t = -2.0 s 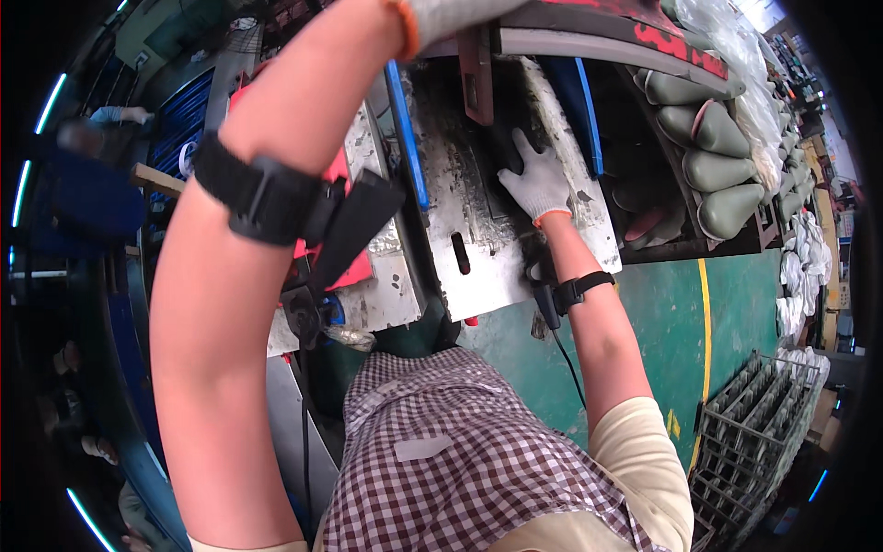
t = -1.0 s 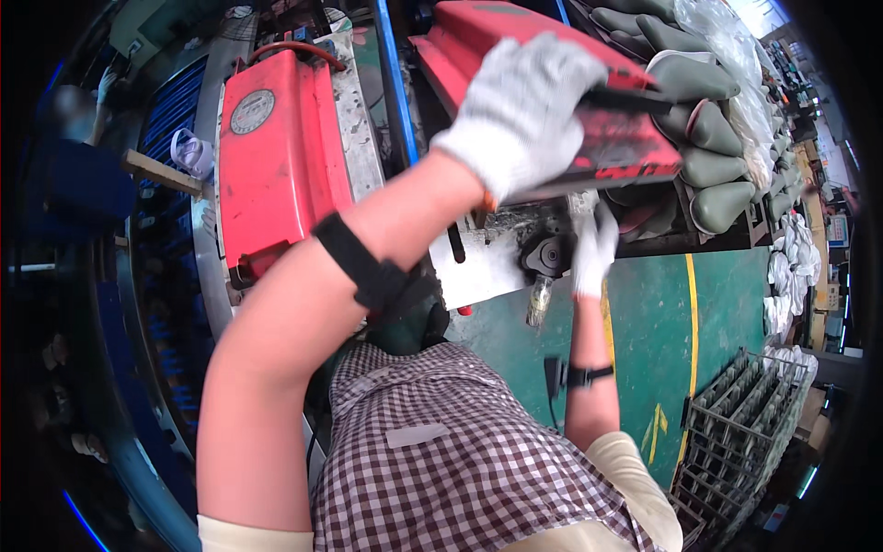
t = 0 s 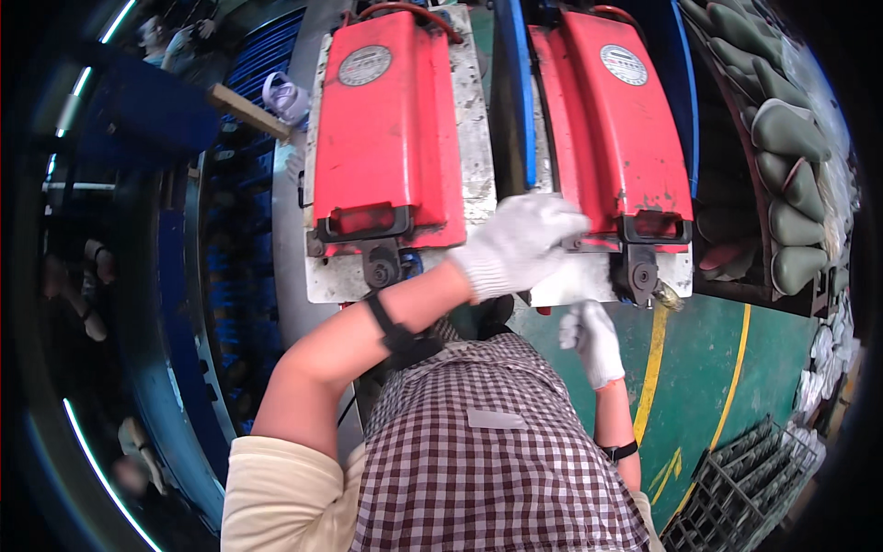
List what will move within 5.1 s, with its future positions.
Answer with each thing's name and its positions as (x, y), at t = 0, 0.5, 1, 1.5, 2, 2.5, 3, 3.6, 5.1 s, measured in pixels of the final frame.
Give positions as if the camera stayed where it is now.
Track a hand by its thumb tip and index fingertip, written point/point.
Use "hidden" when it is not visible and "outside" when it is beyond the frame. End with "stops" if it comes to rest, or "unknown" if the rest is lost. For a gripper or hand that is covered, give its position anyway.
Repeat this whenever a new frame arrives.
red press lid with black handle: (386, 131) (366, 140) (365, 138) (368, 133) (370, 130) (374, 129) (374, 129) (379, 129) (385, 129)
cam lock lever with taped handle: hidden (399, 290) (400, 293) (403, 289) (407, 285) (417, 282) (418, 280) (415, 286) (422, 278)
left hand: (552, 246)/(574, 226) (414, 236)/(389, 232) (428, 241)/(404, 233) (433, 240)/(409, 233) (431, 243)/(404, 234) (431, 243)/(403, 232) (429, 242)/(404, 230) stops
right hand: (590, 305)/(573, 305) (405, 301)/(416, 290) (416, 296)/(429, 290) (416, 295)/(432, 290) (414, 292)/(425, 284) (417, 290)/(429, 282) (415, 289)/(426, 279) (414, 288)/(434, 291) (409, 287)/(421, 279)

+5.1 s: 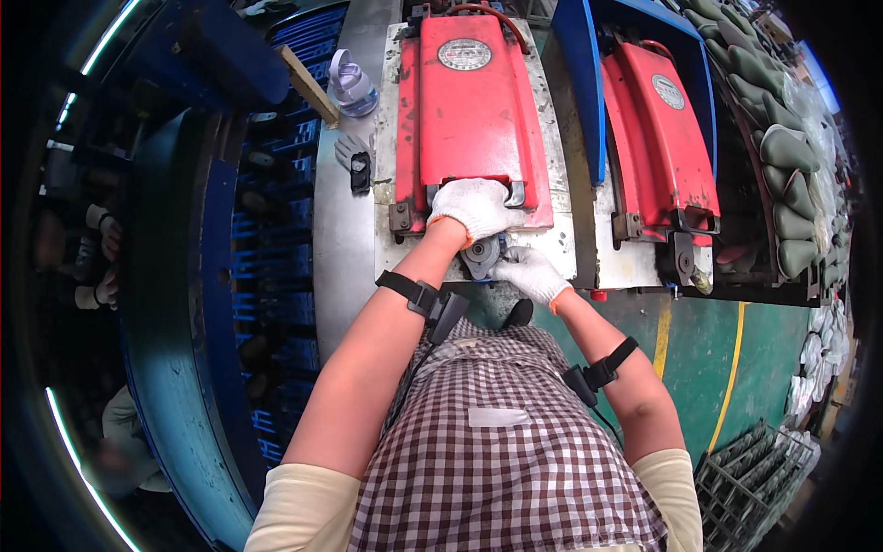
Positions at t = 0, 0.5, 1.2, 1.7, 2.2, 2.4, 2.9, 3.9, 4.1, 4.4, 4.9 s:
red press lid with black handle: (469, 117) (468, 118) (480, 99) (493, 28) (529, 35) (529, 35) (529, 35) (529, 35) (529, 35) (529, 35) (489, 60)
cam lock lever with taped handle: (508, 258) (489, 292) (452, 292) stops
black shoe on green last: hidden hidden hidden (476, 119) (352, 235) (310, 256) (256, 242) hidden hidden hidden hidden
black shoe on green last: hidden hidden hidden hidden hidden hidden hidden (356, 198) (431, 130) (460, 118) (467, 142)
left hand: (524, 219)/(494, 209) (526, 221)/(493, 208) (532, 151)/(505, 139) (446, 59)/outside (342, 253)/(355, 237) (302, 251)/(304, 249) (269, 263)/(256, 269) (353, 266)/(355, 234) (327, 192)/(305, 156) (280, 83)/(239, 32) outside
right hand: (490, 269)/(493, 264) (475, 284)/(479, 300) (453, 297)/(458, 303) (456, 155)/(481, 117) (419, 250)/(424, 209) (453, 238)/(457, 215) (457, 238)/(457, 224) (382, 259)/(392, 203) (448, 157)/(471, 114) (447, 160)/(457, 120) (544, 239)/(544, 231)

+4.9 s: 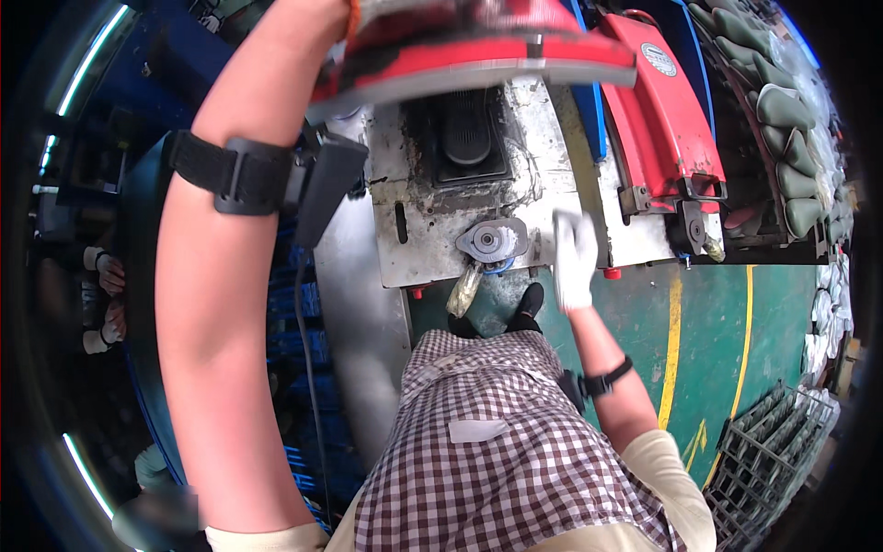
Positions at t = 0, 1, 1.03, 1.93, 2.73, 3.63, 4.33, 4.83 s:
red press lid with black handle: (660, 110) (660, 110) (660, 110) (718, 100) (783, 89) stops
red press lid with black handle: (476, 41) (462, 102) stops
black shoe on green last: hidden hidden hidden hidden (557, 178) (257, 280) (267, 279) (267, 279)
black shoe on green last: hidden hidden hidden hidden hidden hidden (278, 366) (308, 338)
left hand: outside (505, 197)/(492, 184) (504, 194)/(496, 179) (709, 172)/(730, 159) (552, 160)/(554, 165) (263, 275)/(253, 291) (257, 363)/(270, 360) (305, 365)/(310, 343)
right hand: (552, 222)/(551, 213) (595, 244)/(586, 247) (618, 237)/(610, 237) (653, 167)/(663, 152) (631, 193)/(585, 185) (527, 252)/(516, 223) (539, 248)/(534, 223) (526, 248)/(515, 225)

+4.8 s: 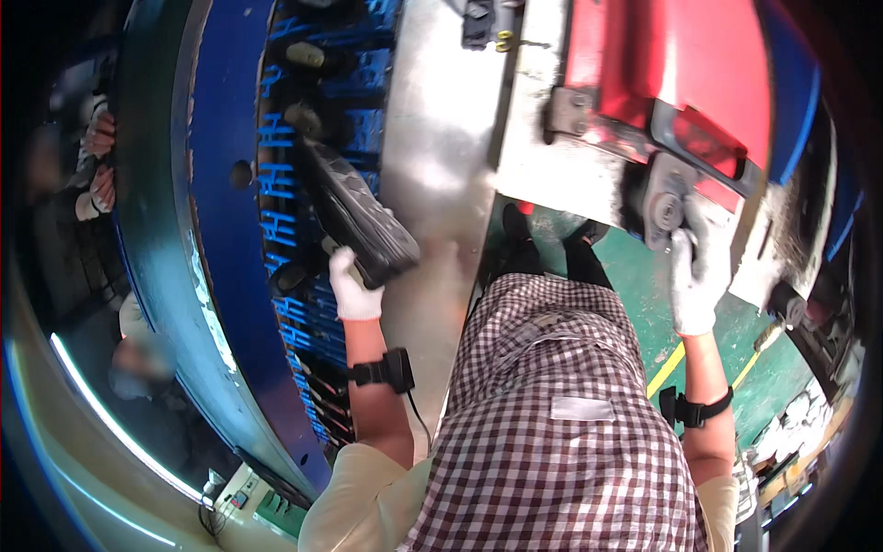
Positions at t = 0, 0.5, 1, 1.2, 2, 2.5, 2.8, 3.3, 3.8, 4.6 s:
red press lid with black handle: hidden hidden hidden hidden (846, 203) (831, 186) (829, 176) stops
cam lock lever with taped handle: (768, 335) (768, 335) (768, 335) (768, 335) (762, 324) (784, 324) (793, 331) stops
black shoe on green last: (355, 211) (800, 243) (817, 180) (819, 178) hidden hidden hidden hidden hidden hidden
left hand: (343, 249)/(354, 215) (769, 291)/(782, 159) unknown
right hand: (685, 234)/(689, 202) (787, 302)/(810, 244) (804, 190)/(824, 171) (804, 190)/(824, 176) (752, 331)/(739, 309) (785, 336)/(781, 330) (761, 338)/(773, 320) (728, 307)/(748, 286) (691, 308)/(712, 295) (661, 377)/(674, 354)

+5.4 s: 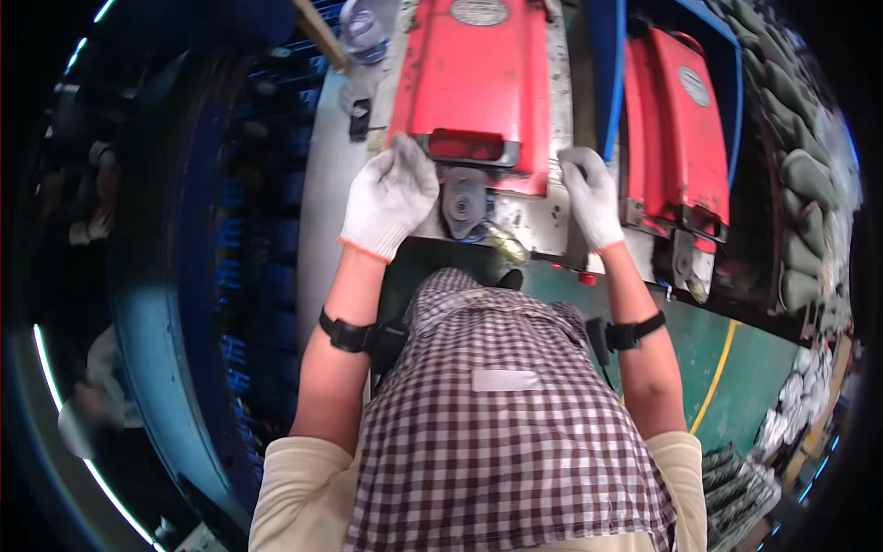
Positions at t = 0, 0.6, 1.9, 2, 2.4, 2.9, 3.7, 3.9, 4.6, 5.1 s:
red press lid with black handle: (476, 80) (476, 80) (477, 81) (474, 81) (475, 73) (476, 70) (475, 77) (474, 78) (472, 70) (538, 10)
cam lock lever with taped handle: (505, 243) (505, 243) (505, 243) (504, 243) (502, 242) (499, 241) (500, 233) (500, 229) (436, 247) (428, 252)
left hand: (386, 154)/(393, 138) (400, 91)/(398, 72) (499, 171)/(491, 162) (502, 167)/(492, 160) (499, 163)/(492, 161) (508, 175)/(490, 165) (516, 181)/(489, 173) (515, 181)/(487, 174) (515, 164)/(490, 154) outside
right hand: (568, 166)/(561, 160) (420, 278)/(409, 258) (413, 307)/(429, 273) (421, 303)/(435, 274) (432, 298)/(447, 270) (505, 233)/(520, 229) (492, 242)/(494, 238) (484, 243)/(488, 243) (420, 239)/(420, 258) (443, 108)/(477, 70)

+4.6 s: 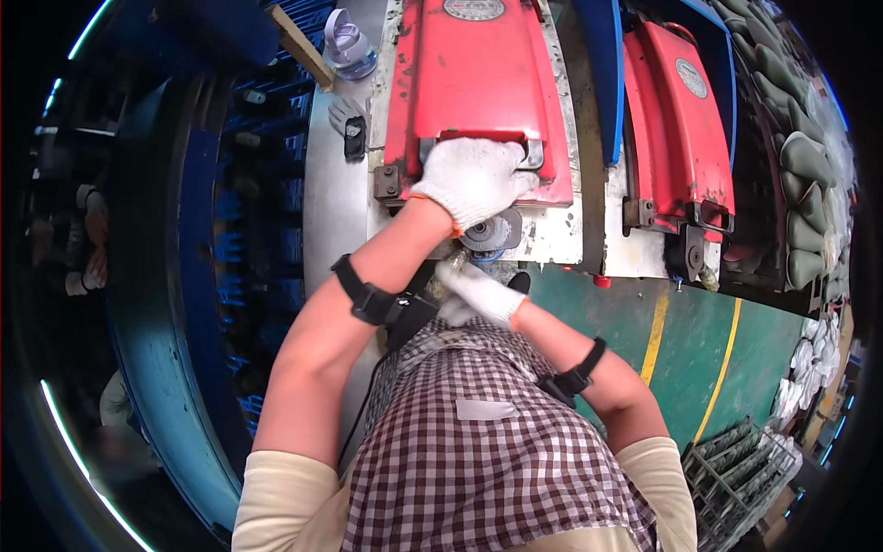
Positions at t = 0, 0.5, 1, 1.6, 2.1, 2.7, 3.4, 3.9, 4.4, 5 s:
red press lid with black handle: (473, 80) (546, 15) outside outside outside outside outside (493, 41) (476, 85) (504, 82)
cam lock lever with taped handle: (454, 269) (447, 276) (447, 276) (447, 276) (447, 276) (447, 276) (447, 276) (447, 276) (448, 274) (528, 257)
black shoe on green last: hidden (475, 96) (361, 177) (246, 236) (247, 229) hidden hidden hidden hidden hidden
black shoe on green last: hidden hidden hidden hidden (257, 309) (302, 272) (472, 80) (465, 124) hidden hidden
left hand: (531, 178)/(503, 169) (478, 7)/outside (341, 205)/(363, 183) (250, 223)/(239, 243) (234, 303)/(247, 300) (297, 313)/(309, 276) unknown
right hand: (437, 263)/(436, 280) (444, 121)/(476, 78) (395, 204)/(404, 158) (466, 206)/(461, 191) (470, 208)/(465, 198) (380, 269)/(369, 224) (448, 117)/(463, 77) (470, 122)/(490, 93) (481, 293)/(467, 278) (603, 254)/(594, 250)

